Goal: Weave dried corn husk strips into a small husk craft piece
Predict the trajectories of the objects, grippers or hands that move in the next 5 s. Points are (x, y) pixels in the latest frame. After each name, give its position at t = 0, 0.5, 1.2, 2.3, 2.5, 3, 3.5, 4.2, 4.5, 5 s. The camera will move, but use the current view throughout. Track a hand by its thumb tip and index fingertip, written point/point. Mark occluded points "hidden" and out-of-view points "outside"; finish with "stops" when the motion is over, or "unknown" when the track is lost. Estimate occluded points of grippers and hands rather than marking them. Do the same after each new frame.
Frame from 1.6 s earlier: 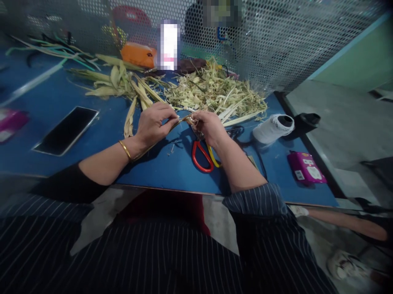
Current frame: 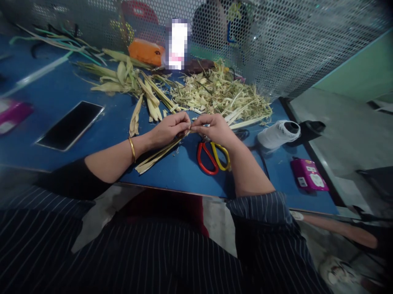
tied bunch of corn husk strips: (171, 145) (170, 146) (172, 146) (167, 144) (166, 148) (182, 146) (162, 138) (152, 114) (156, 101) (156, 100)
red and yellow scissors: (209, 149) (209, 149) (209, 149) (209, 149) (209, 149) (209, 149) (209, 149) (205, 146) (206, 143) (192, 150)
left hand: (190, 125)/(187, 129) (190, 126)/(187, 131) (190, 130)/(187, 133) (188, 115)/(184, 120) (190, 117)/(188, 121) (195, 126)/(193, 133) (186, 113)/(184, 117) (178, 102)/(171, 109) (174, 99)/(172, 104) (171, 98)/(167, 107)
right hand: (192, 129)/(192, 131) (192, 124)/(194, 128) (204, 103)/(210, 116) (184, 125)/(185, 121) (182, 129)/(181, 124) (200, 108)/(197, 122) (189, 119)/(186, 132) (211, 156)/(215, 148) (214, 156)/(217, 144) (229, 154)/(187, 149)

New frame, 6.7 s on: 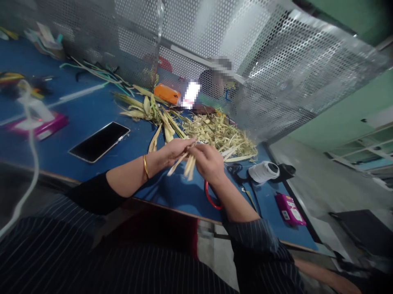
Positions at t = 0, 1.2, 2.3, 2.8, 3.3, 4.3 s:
tied bunch of corn husk strips: (187, 157) (197, 146) (198, 146) (193, 150) (201, 154) (201, 161)
left hand: (197, 140)/(198, 147) (196, 145)/(200, 151) (202, 148)/(205, 153) (197, 143)/(201, 146) (206, 158)/(206, 163) (206, 161)/(208, 168)
right hand: (194, 154)/(188, 150) (202, 154)/(199, 156) (209, 147)/(208, 150) (203, 148)/(202, 155) (208, 148)/(208, 149) (212, 143)/(209, 154)

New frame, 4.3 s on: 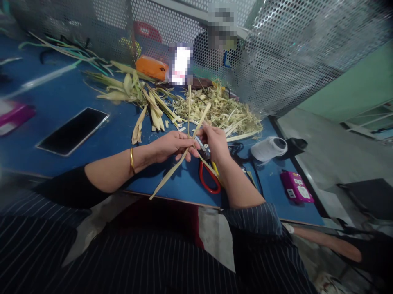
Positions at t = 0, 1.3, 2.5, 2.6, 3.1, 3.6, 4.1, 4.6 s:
tied bunch of corn husk strips: (191, 143) (179, 131) (189, 125) (190, 125) (193, 127) (184, 121) (195, 128) (192, 127)
left hand: (197, 142)/(199, 150) (185, 130)/(187, 130) (197, 126)/(194, 131) (197, 125)/(193, 132) (193, 134)/(199, 129) (186, 120)/(185, 117) (194, 134)/(194, 133) (195, 131)/(191, 130)
right hand: (203, 120)/(201, 134) (190, 142)/(186, 143) (199, 121)/(200, 135) (199, 120)/(201, 135) (201, 119)/(204, 135) (191, 135)/(184, 129) (201, 123)/(202, 132) (206, 123)/(205, 123)

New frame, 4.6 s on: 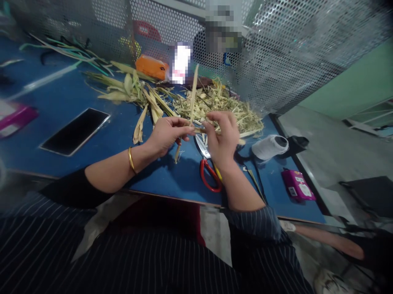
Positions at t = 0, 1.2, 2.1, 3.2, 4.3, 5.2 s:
tied bunch of corn husk strips: (193, 127) (191, 132) (186, 126) (192, 131) (198, 140) (195, 144)
left hand: (196, 130)/(193, 129) (195, 138)/(195, 135) (187, 125)/(187, 124) (192, 131)/(193, 132) (196, 151)/(196, 154) (206, 152)/(198, 158)
right hand: (207, 122)/(206, 122) (195, 128)/(194, 129) (203, 130)/(200, 119) (198, 134)/(199, 145) (195, 112)/(199, 119) (205, 102)/(197, 104)

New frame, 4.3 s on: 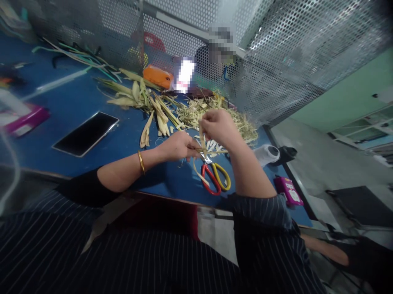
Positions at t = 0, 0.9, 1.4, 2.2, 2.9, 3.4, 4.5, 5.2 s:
tied bunch of corn husk strips: (202, 147) (200, 150) (197, 139) (187, 130) (187, 128) (192, 130) (196, 143) (194, 142)
left hand: (200, 156)/(199, 159) (209, 158)/(202, 163) (201, 141)/(196, 147) (195, 124)/(193, 130) (190, 125)/(193, 126) (195, 125)/(196, 132) (204, 144)/(199, 155) (200, 155)/(197, 160)
right hand: (200, 122)/(204, 128) (211, 115)/(204, 116) (207, 125)/(205, 135) (180, 141)/(181, 151) (178, 155)/(182, 166) (208, 129)/(206, 133) (204, 133)/(205, 144) (192, 139)/(195, 146)

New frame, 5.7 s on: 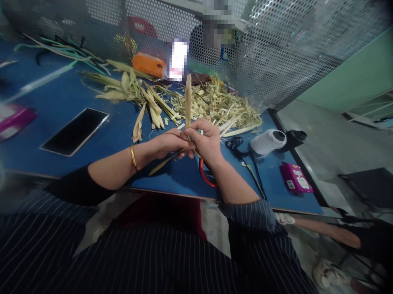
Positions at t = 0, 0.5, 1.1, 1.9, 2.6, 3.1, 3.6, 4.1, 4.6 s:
tied bunch of corn husk strips: (188, 136) (188, 135) (185, 123) (185, 123) (190, 115) (189, 120) (199, 128) (202, 135) (201, 132)
left hand: (197, 147)/(193, 153) (197, 136)/(196, 143) (188, 121)/(188, 125) (189, 125)/(190, 121) (186, 108)/(195, 108) (191, 122)/(193, 120) (200, 132)/(200, 131) (204, 141)/(202, 145) (201, 133)/(199, 142)
right hand: (186, 128)/(188, 135) (197, 120)/(194, 120) (198, 127)/(198, 133) (185, 132)/(186, 148) (198, 126)/(197, 135) (195, 129)/(194, 134) (205, 118)/(207, 128) (208, 117)/(209, 126) (214, 115)/(212, 126)

